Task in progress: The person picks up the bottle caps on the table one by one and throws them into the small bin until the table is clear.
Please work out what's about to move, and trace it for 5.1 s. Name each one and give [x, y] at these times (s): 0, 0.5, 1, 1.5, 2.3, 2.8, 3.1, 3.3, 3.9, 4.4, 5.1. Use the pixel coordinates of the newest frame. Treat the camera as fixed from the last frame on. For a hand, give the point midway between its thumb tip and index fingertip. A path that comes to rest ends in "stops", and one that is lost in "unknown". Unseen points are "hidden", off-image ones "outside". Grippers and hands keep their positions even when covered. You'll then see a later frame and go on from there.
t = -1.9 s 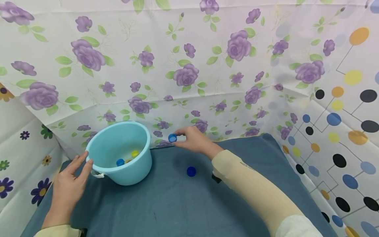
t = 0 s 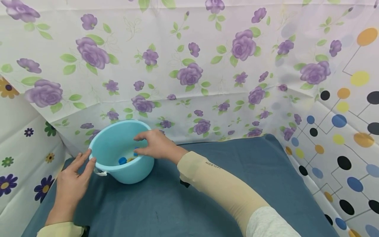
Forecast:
right hand: [133, 145] [134, 146] [145, 141] [166, 140] [184, 154] [189, 162] [189, 164] [190, 165] [191, 170] [192, 170] [193, 165]

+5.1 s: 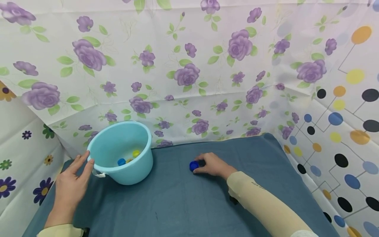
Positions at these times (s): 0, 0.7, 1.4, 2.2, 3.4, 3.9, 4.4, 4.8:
dark blue bottle cap: [194, 166] [195, 161] [192, 155] [185, 147] [160, 135] [145, 136] [137, 140] [132, 143]
right hand: [192, 166] [193, 162] [190, 157] [183, 150] [159, 138] [145, 138] [136, 142] [132, 144]

